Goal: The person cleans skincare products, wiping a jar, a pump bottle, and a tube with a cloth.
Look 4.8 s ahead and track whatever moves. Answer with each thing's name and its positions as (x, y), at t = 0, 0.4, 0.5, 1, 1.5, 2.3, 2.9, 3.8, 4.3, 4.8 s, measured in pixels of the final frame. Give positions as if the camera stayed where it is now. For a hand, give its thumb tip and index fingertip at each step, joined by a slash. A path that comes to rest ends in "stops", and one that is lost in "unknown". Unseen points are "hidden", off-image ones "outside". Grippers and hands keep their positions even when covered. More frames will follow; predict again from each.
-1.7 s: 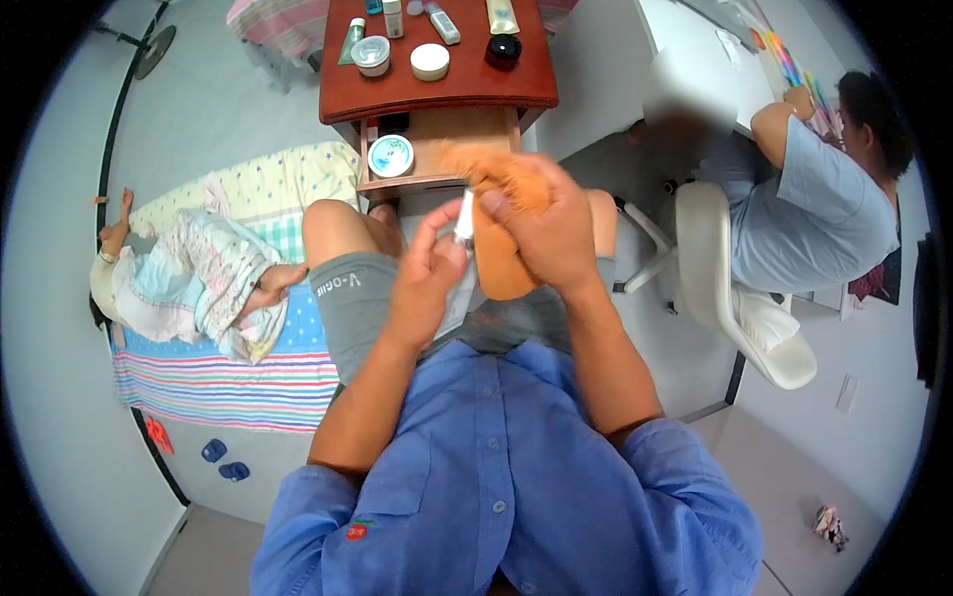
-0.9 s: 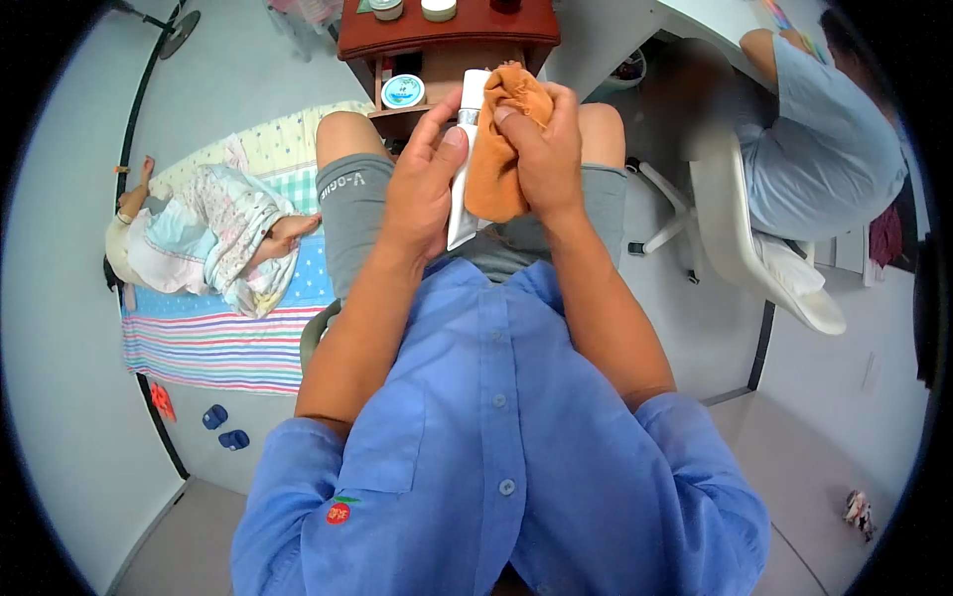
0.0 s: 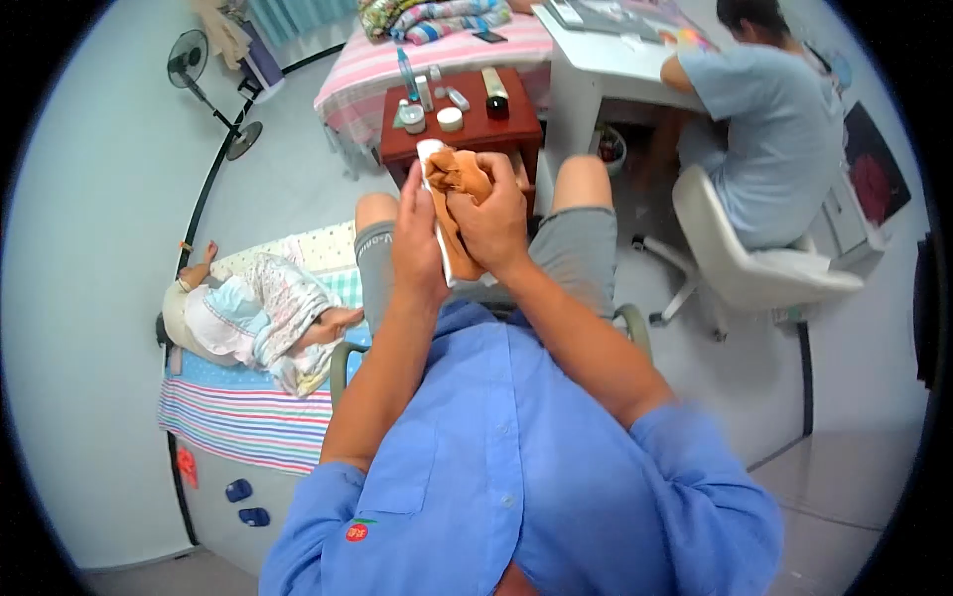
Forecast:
white skincare tube: (438, 218) (459, 220) (452, 225) (447, 216) (433, 176) (426, 140) (418, 163) (401, 166) (402, 177) (445, 226)
orange cloth: (456, 201) (500, 169) (504, 164) (468, 171) (451, 152) (458, 168) (452, 185) (448, 209) (457, 193) (466, 173)
left hand: (419, 182)/(427, 155) (440, 198)/(449, 166) (423, 197)/(449, 163) (437, 189)/(448, 151) (421, 172)/(421, 138) (412, 139)/(403, 100) (396, 156)/(392, 116) (366, 154)/(374, 126) (367, 158)/(400, 135) (422, 186)/(457, 165)
right hand: (456, 185)/(471, 156) (502, 137)/(519, 120) (508, 128)/(520, 108) (460, 136)/(475, 119) (436, 130)/(454, 116) (443, 149)/(463, 132) (443, 164)/(460, 151) (433, 198)/(446, 169) (442, 170)/(457, 141) (445, 169)/(448, 117)

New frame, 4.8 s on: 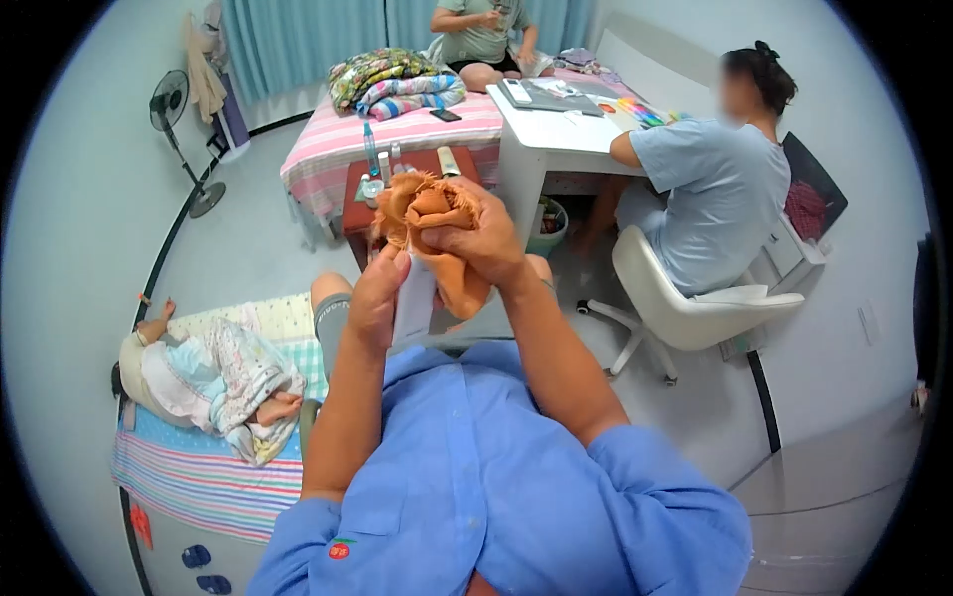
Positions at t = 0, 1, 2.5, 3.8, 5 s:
white skincare tube: (415, 283) (409, 245) (391, 257) (408, 264) (384, 215)
orange cloth: (435, 237) (460, 222) (406, 229) (437, 233) (400, 260)
left hand: (399, 247)/(425, 232) (404, 227)/(400, 198) (369, 238)/(383, 213) (422, 264)/(409, 224) (381, 224)/(374, 197)
right hand: (419, 233)/(421, 190) (460, 176)/(471, 158) (394, 206)/(416, 183) (419, 200)/(415, 184) (388, 228)/(394, 211)

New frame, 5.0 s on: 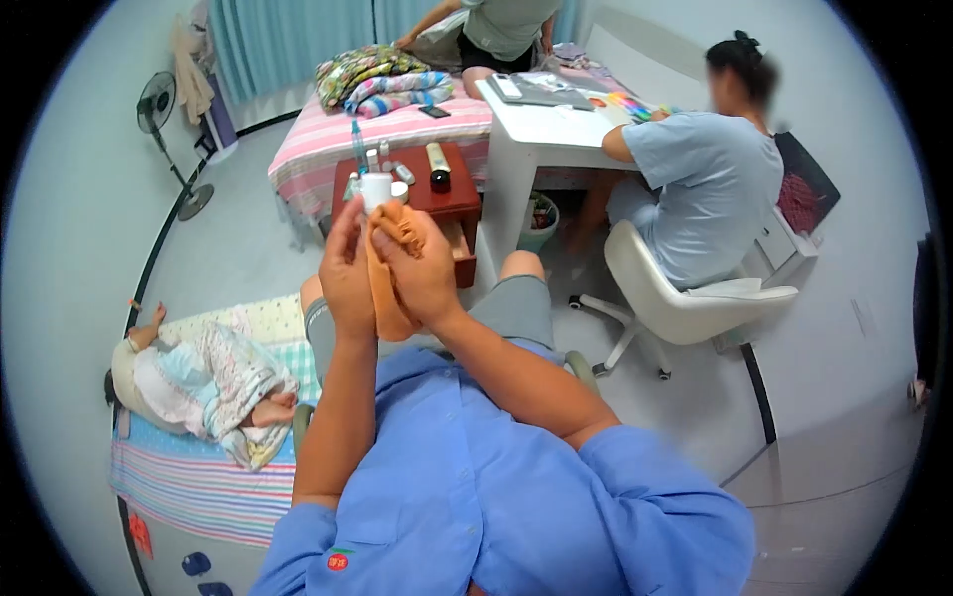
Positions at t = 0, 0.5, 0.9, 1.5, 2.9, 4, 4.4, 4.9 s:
white skincare tube: (372, 216) (352, 233) (349, 252) (384, 224) (410, 265) (366, 219) (340, 208) (372, 232)
orange cloth: (390, 262) (397, 285) (392, 293) (410, 227) (421, 198) (401, 245) (372, 252) (407, 273)
left hand: (370, 225)/(362, 198) (360, 231)/(349, 206) (307, 220)/(356, 198) (370, 228)/(389, 204) (389, 228)/(404, 204) (352, 230)/(355, 202) (326, 215)/(333, 185) (326, 207)/(349, 180)
right hand: (377, 229)/(383, 211) (367, 276)/(363, 248) (369, 283)/(360, 262) (389, 215)/(412, 194) (402, 170)/(425, 165) (376, 231)/(394, 218) (350, 244)/(366, 210) (385, 255)/(379, 234)

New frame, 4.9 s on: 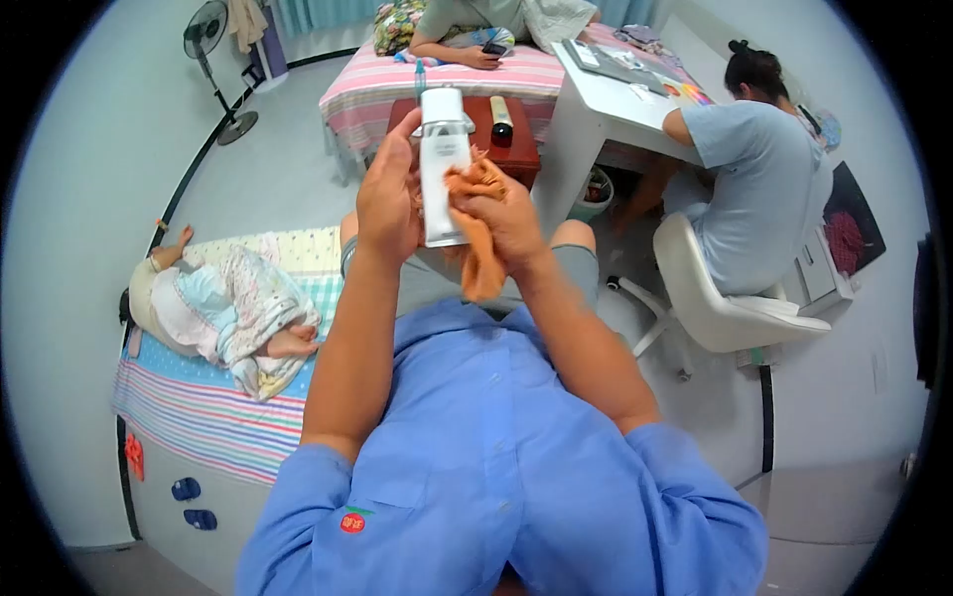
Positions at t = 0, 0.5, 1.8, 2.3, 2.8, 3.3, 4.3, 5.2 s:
white skincare tube: (444, 167) (451, 170) (478, 198) (485, 204) (475, 169) (484, 212) (494, 205) (458, 195)
orange cloth: (475, 218) (477, 168) (515, 178) (512, 176) (509, 181) (530, 184) stops
left hand: (399, 131)/(425, 109) (437, 154)/(436, 121) (483, 205)/(465, 167) (496, 215)/(489, 189) (492, 197)/(454, 148) (463, 211)/(497, 216) (485, 222)/(481, 181) (434, 190)/(466, 186)
right hand: (456, 194)/(450, 170) (464, 135)/(471, 135) (514, 140)/(519, 122) (512, 141)/(519, 123) (506, 135)/(509, 120) (517, 146)/(510, 133) (536, 131)/(522, 125) (555, 144)/(543, 132)

